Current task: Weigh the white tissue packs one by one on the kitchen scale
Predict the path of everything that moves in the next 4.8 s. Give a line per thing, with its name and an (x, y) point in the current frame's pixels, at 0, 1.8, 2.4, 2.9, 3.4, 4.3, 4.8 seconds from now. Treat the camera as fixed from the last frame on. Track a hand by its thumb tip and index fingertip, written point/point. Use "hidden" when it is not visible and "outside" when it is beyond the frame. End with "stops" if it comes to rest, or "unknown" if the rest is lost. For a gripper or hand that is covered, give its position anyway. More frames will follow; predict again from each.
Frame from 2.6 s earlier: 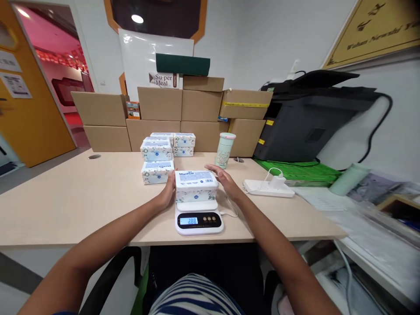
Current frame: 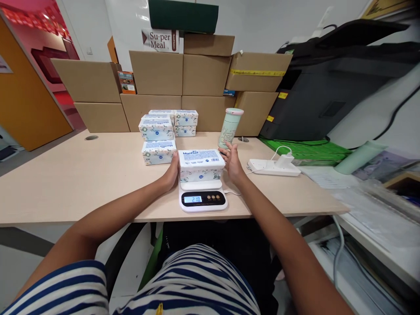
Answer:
white floral tissue pack: (201, 165) (206, 167) (164, 142) (154, 141) (154, 140) stops
white floral tissue pack: (186, 117) (186, 117) (186, 117) (179, 119) (183, 127) (195, 168) (203, 168)
right hand: (236, 143)/(225, 141) (208, 181)/(219, 145) (170, 150)/(176, 124) (178, 119)/(179, 110) (185, 135)/(182, 123) (201, 184)/(194, 158) (227, 151)/(214, 151)

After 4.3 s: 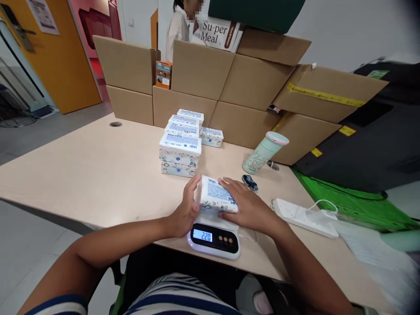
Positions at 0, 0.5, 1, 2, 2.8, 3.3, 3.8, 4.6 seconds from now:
white floral tissue pack: (217, 196) (224, 195) (220, 190) (217, 192) (219, 191) (220, 190) (223, 190) (225, 195)
left hand: (195, 204)/(199, 177) (198, 180)/(213, 176) (187, 163)/(210, 167) (190, 167)/(210, 170) (193, 162)/(203, 163) (196, 164)/(209, 165) unknown
right hand: (218, 215)/(216, 181) (259, 188)/(240, 174) (264, 166)/(241, 161) (249, 170)/(225, 168) (260, 172)/(234, 167) (263, 175)/(238, 168) (266, 175)/(238, 170) (268, 174)/(238, 168)

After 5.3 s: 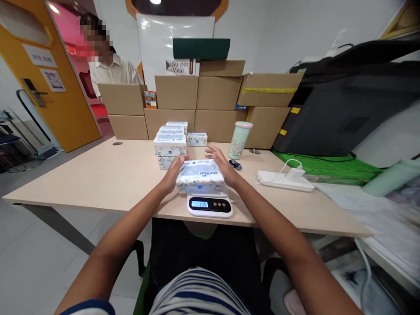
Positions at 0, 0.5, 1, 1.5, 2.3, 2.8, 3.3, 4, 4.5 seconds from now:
white floral tissue pack: (200, 176) (157, 181) (174, 168) (171, 166) stops
white floral tissue pack: (197, 139) (197, 139) (197, 139) (197, 139) (195, 137) (197, 143) (213, 150) (210, 175) (212, 170)
left hand: (183, 151)/(187, 153) (151, 189)/(152, 173) (165, 177)/(167, 162) (142, 145)/(140, 141) (151, 159)/(144, 152) (147, 157)/(140, 152) (152, 172)/(144, 169) (145, 174)/(136, 171) (146, 178)/(145, 175)
right hand: (208, 149)/(201, 144) (167, 192)/(165, 180) (218, 191)/(220, 171) (227, 178)/(226, 158) (192, 146)/(197, 135) (193, 146)/(199, 138) (214, 159)/(215, 137) (217, 169)/(215, 152) (274, 224)/(270, 206)

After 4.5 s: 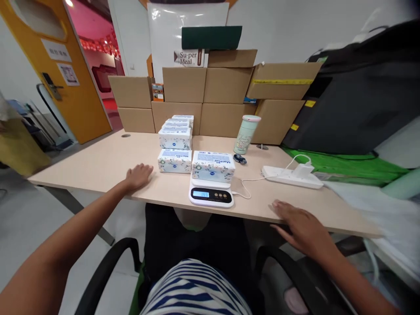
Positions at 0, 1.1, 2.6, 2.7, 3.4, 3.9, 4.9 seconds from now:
left hand: (149, 173)/(149, 170) (146, 201)/(157, 187) (198, 176)/(203, 161) (198, 177)/(203, 162) (194, 172)/(199, 157) stops
right hand: (273, 223)/(269, 205) (273, 225)/(261, 207) (218, 179)/(223, 150) (218, 178)/(224, 150) (230, 168)/(229, 147) (238, 163)/(230, 146) (225, 172)/(228, 149)

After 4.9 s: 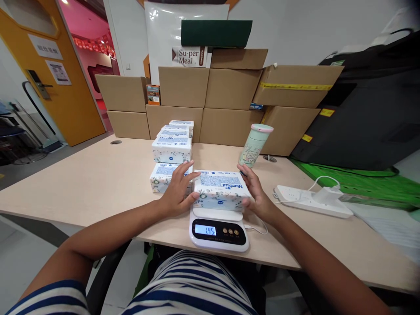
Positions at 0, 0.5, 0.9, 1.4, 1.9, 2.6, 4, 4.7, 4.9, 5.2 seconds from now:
white floral tissue pack: (221, 190) (215, 192) (168, 160) (170, 172) (164, 172) (170, 165) (168, 165) (221, 162) (214, 156) (209, 157)
left hand: (199, 197)/(202, 174) (203, 209)/(196, 175) (144, 161)/(144, 139) (164, 159)/(168, 157) (176, 182)/(182, 167) (193, 188)/(195, 181) (148, 141)/(155, 143) (210, 169)/(212, 162) (210, 185)/(207, 181) (194, 179)/(194, 181)
right hand: (239, 201)/(239, 165) (223, 205)/(228, 179) (174, 171)/(188, 144) (170, 185)/(178, 160) (179, 197)/(175, 164) (248, 138)/(259, 100) (190, 189)/(189, 166) (224, 173)/(223, 163) (217, 171)/(210, 163) (209, 164)/(206, 156)

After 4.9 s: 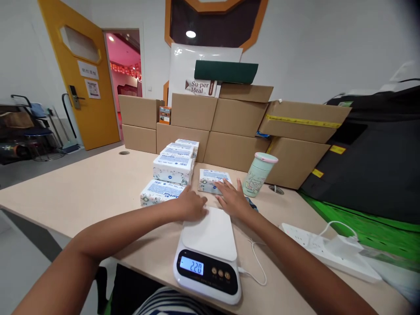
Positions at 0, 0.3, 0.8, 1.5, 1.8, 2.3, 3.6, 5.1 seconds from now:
white floral tissue pack: (161, 193) (161, 193) (161, 193) (161, 193) (161, 193) (157, 198) (213, 215) (219, 221)
white floral tissue pack: (214, 181) (210, 181) (212, 165) stops
left hand: (208, 211)/(206, 205) (190, 202)/(190, 204) (196, 213)/(194, 212) (170, 178)/(173, 181) (135, 174)/(142, 176) (140, 184)/(157, 181) unknown
right hand: (218, 196)/(212, 186) (211, 187)/(209, 178) (215, 171)/(210, 166) (215, 171)/(213, 165) (213, 161)/(212, 159) (174, 213)/(181, 201) (228, 242)/(229, 200) (246, 240)/(256, 197)

